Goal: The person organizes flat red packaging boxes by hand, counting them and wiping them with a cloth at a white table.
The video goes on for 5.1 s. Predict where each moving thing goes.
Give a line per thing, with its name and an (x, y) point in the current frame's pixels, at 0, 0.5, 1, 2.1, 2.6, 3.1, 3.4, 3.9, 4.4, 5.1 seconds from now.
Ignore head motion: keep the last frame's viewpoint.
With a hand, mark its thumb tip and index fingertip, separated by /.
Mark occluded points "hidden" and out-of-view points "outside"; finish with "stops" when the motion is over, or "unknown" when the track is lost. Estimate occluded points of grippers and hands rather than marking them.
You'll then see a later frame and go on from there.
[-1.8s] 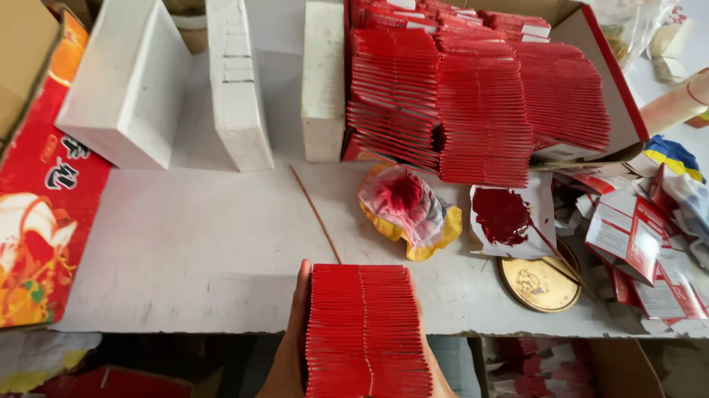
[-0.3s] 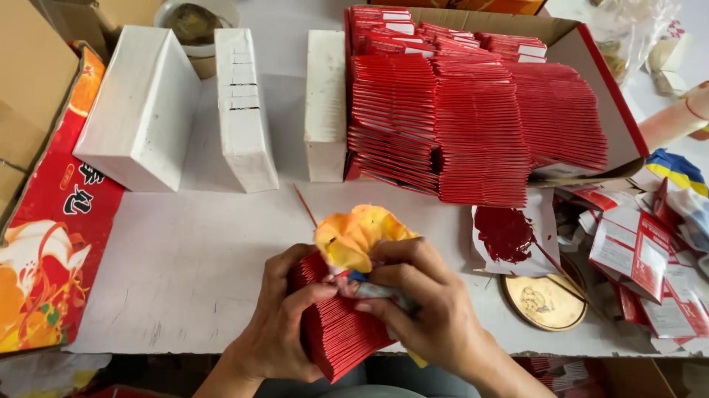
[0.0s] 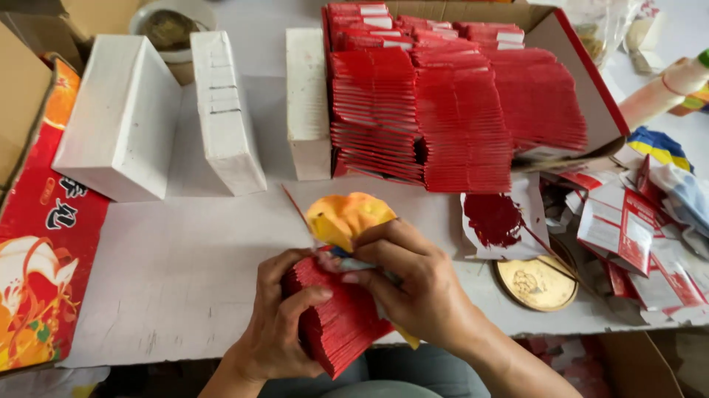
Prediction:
stack of flat red packaging boxes: (338, 315) (353, 315) (357, 308) (347, 256) (342, 251) (331, 233) (329, 230) (326, 233) (333, 251) (349, 303)
red-stained yellow and white cloth: (352, 232) (359, 229) (394, 255) (379, 274) (402, 234) (380, 262) (387, 255) (386, 243) (379, 247) (352, 222)
left hand: (350, 335)/(323, 288) (356, 340)/(340, 288) (368, 342)/(349, 295) (357, 302)/(335, 273) (361, 293)/(324, 255) (361, 275)/(311, 241) (365, 275)/(300, 234) (354, 272)/(303, 238) (358, 291)/(323, 264) (368, 328)/(343, 291)
right hand: (355, 277)/(362, 257) (360, 267)/(362, 249) (394, 251)/(391, 240) (386, 313)/(383, 307) (402, 268)/(407, 262) (389, 298)/(386, 294) (383, 288)/(385, 287) (383, 276)/(373, 265) (389, 271)/(391, 268) (361, 270)/(360, 260)

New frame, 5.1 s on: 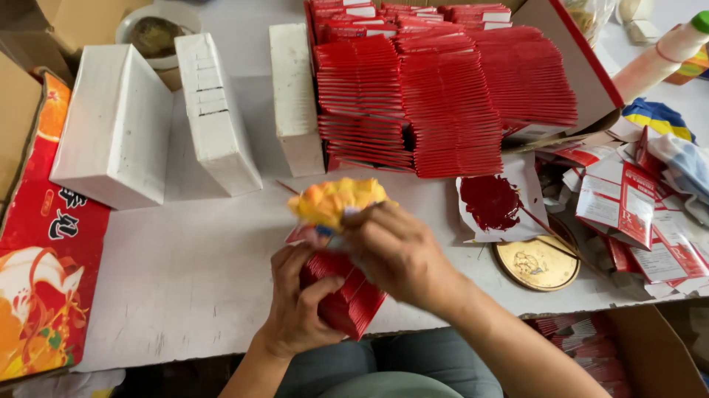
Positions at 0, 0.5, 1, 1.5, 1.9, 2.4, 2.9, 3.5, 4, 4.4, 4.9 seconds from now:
stack of flat red packaging boxes: (343, 290) (322, 266) (332, 293) (325, 286) (319, 280) (329, 272) (335, 268) (336, 267) (335, 271) (335, 268) (342, 272)
red-stained yellow and white cloth: (338, 210) (420, 207) (397, 224) (397, 224) (397, 224) (397, 224) (391, 224) (395, 212) (390, 244) (412, 216) (364, 218)
left hand: (366, 314)/(335, 278) (333, 309)/(283, 268) (335, 342)/(321, 263) (374, 355)/(364, 216) (310, 300)/(290, 246) (354, 312)/(322, 215) (357, 316)/(326, 213) (359, 317)/(325, 211) (362, 318)/(327, 217) (360, 314)/(325, 214) (365, 311)/(330, 219)
right hand: (349, 255)/(346, 245) (451, 193)/(453, 175) (351, 367)/(355, 219) (344, 342)/(345, 229) (346, 345)/(349, 225) (363, 336)/(360, 214) (411, 219)/(418, 195) (396, 244)/(397, 219) (411, 231)/(394, 236) (440, 204)/(408, 189) (368, 209)/(359, 197)

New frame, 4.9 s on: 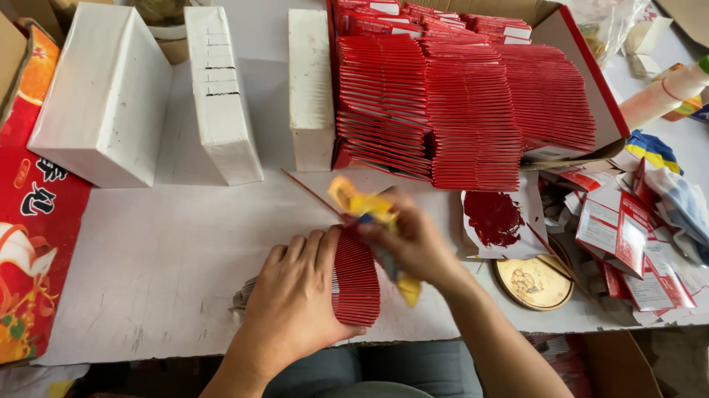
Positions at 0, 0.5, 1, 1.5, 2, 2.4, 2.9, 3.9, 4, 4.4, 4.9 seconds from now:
stack of flat red packaging boxes: (343, 280) (341, 279) (341, 280) (346, 291) (343, 295) (345, 292) (339, 252) (341, 270) stops
red-stained yellow and white cloth: (371, 224) (386, 211) (377, 229) (354, 244) (349, 264) (348, 267) (347, 277) (408, 238) (432, 245) (357, 267) (361, 268)
left hand: (364, 322)/(336, 223) (359, 325)/(342, 224) (358, 322)/(336, 223) (362, 319)/(347, 241) (367, 334)/(329, 201) (369, 324)/(330, 195) (366, 331)/(334, 198) (362, 335)/(328, 206) (359, 331)/(327, 208) (366, 333)/(326, 202) (367, 328)/(326, 200)
right hand: (376, 216)/(366, 202) (373, 231)/(367, 207) (377, 245)/(375, 230) (372, 265)/(356, 235) (369, 282)/(347, 260) (371, 285)/(357, 264) (371, 303)/(354, 275) (424, 264)/(409, 251) (423, 266)/(416, 240) (379, 283)/(372, 260) (384, 282)/(380, 268)

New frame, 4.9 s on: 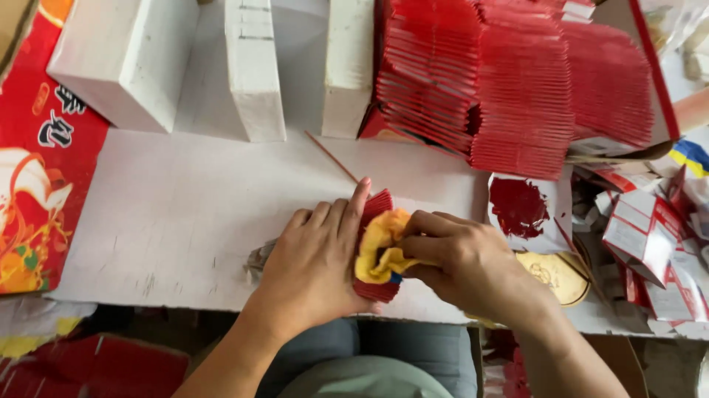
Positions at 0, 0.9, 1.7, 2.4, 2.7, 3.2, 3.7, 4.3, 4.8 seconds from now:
stack of flat red packaging boxes: (359, 254) (362, 276) (364, 272) (365, 267) (365, 263) (361, 264) (364, 254) (361, 253) (359, 256)
red-stained yellow and white cloth: (385, 251) (374, 226) (378, 226) (404, 215) (411, 193) (403, 225) (421, 233) (423, 242) (419, 269)
left hand: (382, 313)/(357, 177) (375, 315)/(365, 218) (380, 318)/(356, 180) (380, 328)/(357, 180) (376, 328)/(355, 179) (376, 329)/(356, 182) (376, 316)/(371, 195) (370, 317)/(367, 196) (370, 320)/(366, 199)
right hand: (407, 268)/(404, 254) (391, 242)/(392, 210) (390, 245)/(388, 213) (408, 232)/(405, 202) (408, 217)/(409, 196) (399, 215)/(396, 204) (418, 253)/(406, 229) (419, 270)/(408, 242) (430, 250)/(414, 246)

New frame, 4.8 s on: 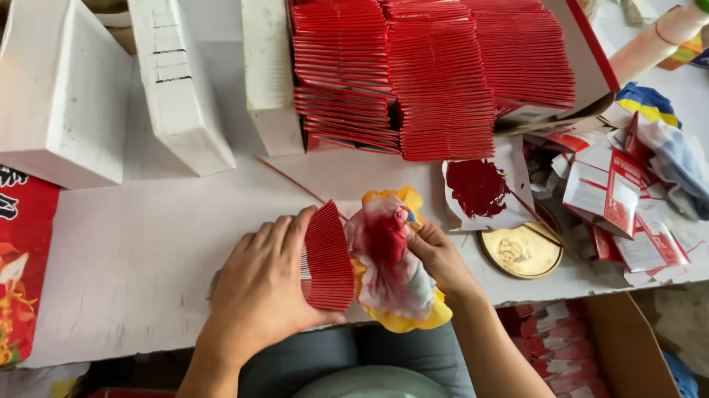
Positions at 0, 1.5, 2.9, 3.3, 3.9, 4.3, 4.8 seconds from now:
stack of flat red packaging boxes: (317, 260) (320, 267) (320, 274) (318, 271) (322, 281) stops
red-stained yellow and white cloth: (393, 258) (369, 232) (357, 208) (364, 206) (321, 219) (319, 223) (327, 213)
left hand: (341, 320)/(313, 202) (339, 320)/(314, 210) (342, 334)/(308, 217) (344, 336)/(302, 195) (346, 331)/(301, 193) (346, 333)/(303, 189) (344, 338)/(305, 190)
right hand: (400, 236)/(385, 235) (377, 228)/(365, 225) (365, 198)/(356, 194) (363, 200)/(355, 193) (346, 228)/(322, 216) (336, 232)/(318, 212) (329, 230)/(306, 201)

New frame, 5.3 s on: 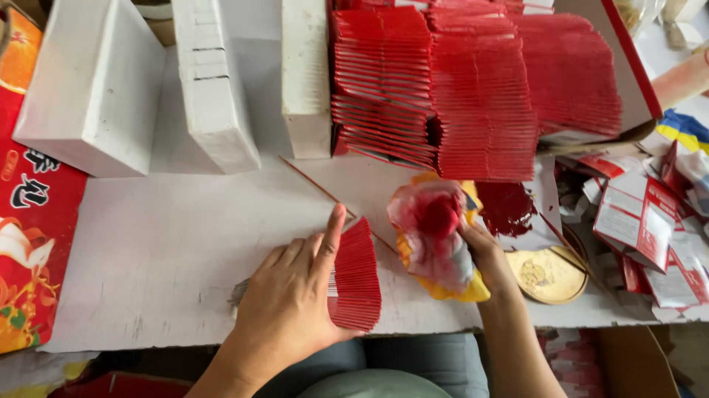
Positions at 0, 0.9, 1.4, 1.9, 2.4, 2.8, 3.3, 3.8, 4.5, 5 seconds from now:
stack of flat red packaging boxes: (343, 279) (341, 280) (341, 272) (323, 270) (307, 275) (317, 270) (285, 255) (262, 227) (290, 254) (285, 253)
red-stained yellow and white cloth: (436, 234) (383, 247) (408, 218) (422, 220) (422, 220) (422, 220) (422, 220) (422, 220) (422, 220) (394, 221)
left hand: (366, 329)/(333, 202) (361, 333)/(332, 213) (362, 342)/(334, 203) (331, 350)/(339, 206) (306, 357)/(322, 207) (343, 363)/(320, 204) (218, 219)/(245, 218) (212, 185)/(243, 187) (314, 328)/(316, 187) (317, 319)/(313, 180)
right hand: (459, 221)/(444, 203) (393, 228)/(372, 221) (433, 239)/(441, 185) (315, 331)/(367, 208) (293, 336)/(367, 208) (314, 336)/(359, 210) (298, 317)/(347, 189) (257, 295)/(310, 154) (297, 314)/(322, 185) (407, 222)/(417, 208)

